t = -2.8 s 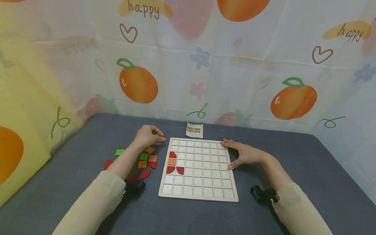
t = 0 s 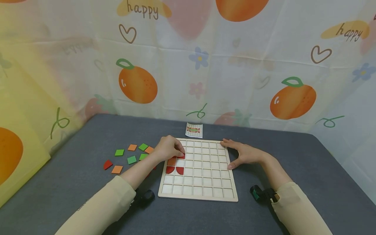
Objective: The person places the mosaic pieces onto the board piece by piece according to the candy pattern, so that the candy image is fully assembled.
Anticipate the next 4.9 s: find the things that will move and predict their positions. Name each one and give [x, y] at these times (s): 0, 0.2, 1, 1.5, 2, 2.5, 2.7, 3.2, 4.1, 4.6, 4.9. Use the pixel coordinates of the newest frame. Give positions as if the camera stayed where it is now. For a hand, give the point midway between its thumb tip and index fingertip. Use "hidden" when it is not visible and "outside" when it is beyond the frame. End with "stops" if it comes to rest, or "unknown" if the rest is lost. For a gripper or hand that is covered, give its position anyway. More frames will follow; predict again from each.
bright green square tile: [143, 147] [143, 147] [143, 147] [143, 147] [143, 147] [143, 147] [143, 147] [143, 147] [148, 140] [159, 144] [170, 150]
left hand: [181, 154] [181, 154] [170, 145] [147, 139] [131, 144] [132, 146] [133, 145] [141, 146] [145, 138] [157, 143] [167, 148]

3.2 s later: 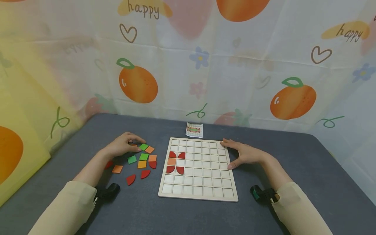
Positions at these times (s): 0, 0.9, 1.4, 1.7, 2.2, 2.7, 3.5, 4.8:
bright green square tile: [143, 147] [148, 140] [159, 144] [170, 150] [180, 160] stops
left hand: [141, 146] [146, 138] [157, 142] [167, 148] [178, 157] [178, 159] [178, 160] [157, 143]

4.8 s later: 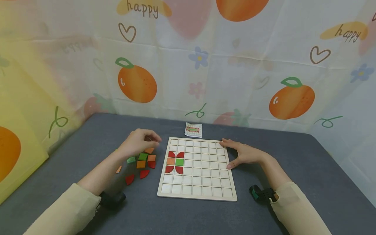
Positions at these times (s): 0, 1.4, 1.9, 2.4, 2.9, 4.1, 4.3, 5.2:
bright green square tile: [118, 152] [118, 152] [118, 151] [117, 150] [120, 149] [158, 149] [167, 153] [189, 163]
left hand: [156, 143] [117, 152] [117, 152] [116, 151] [119, 148] [156, 148] [166, 151] [186, 161]

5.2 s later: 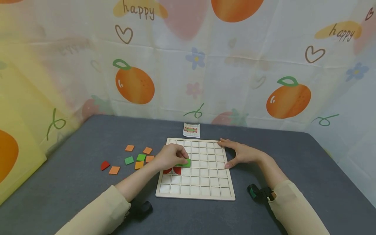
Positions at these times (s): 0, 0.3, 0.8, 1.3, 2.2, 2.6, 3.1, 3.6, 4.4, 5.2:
left hand: [184, 161] [185, 161] [185, 161] [185, 161] [165, 150] [151, 151] [140, 154] [139, 157] [138, 157] [141, 153]

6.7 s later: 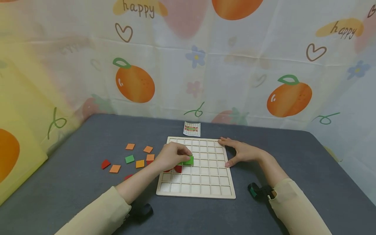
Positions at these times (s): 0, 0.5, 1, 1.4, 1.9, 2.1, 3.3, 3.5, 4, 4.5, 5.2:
left hand: [188, 157] [194, 159] [194, 160] [194, 161] [192, 157] [190, 153] [137, 148] [133, 151] [131, 157] stops

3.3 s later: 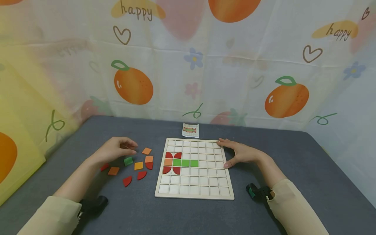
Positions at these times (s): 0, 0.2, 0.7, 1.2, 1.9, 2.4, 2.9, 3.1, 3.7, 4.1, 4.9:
emerald green square tile: [128, 161] [128, 161] [128, 160] [128, 160] [128, 158] [133, 156] [154, 155] [162, 158] [191, 161] [202, 161] [203, 163]
left hand: [135, 150] [132, 153] [129, 159] [129, 159] [129, 158] [134, 154] [152, 154] [160, 156] [190, 158] [200, 158] [202, 161]

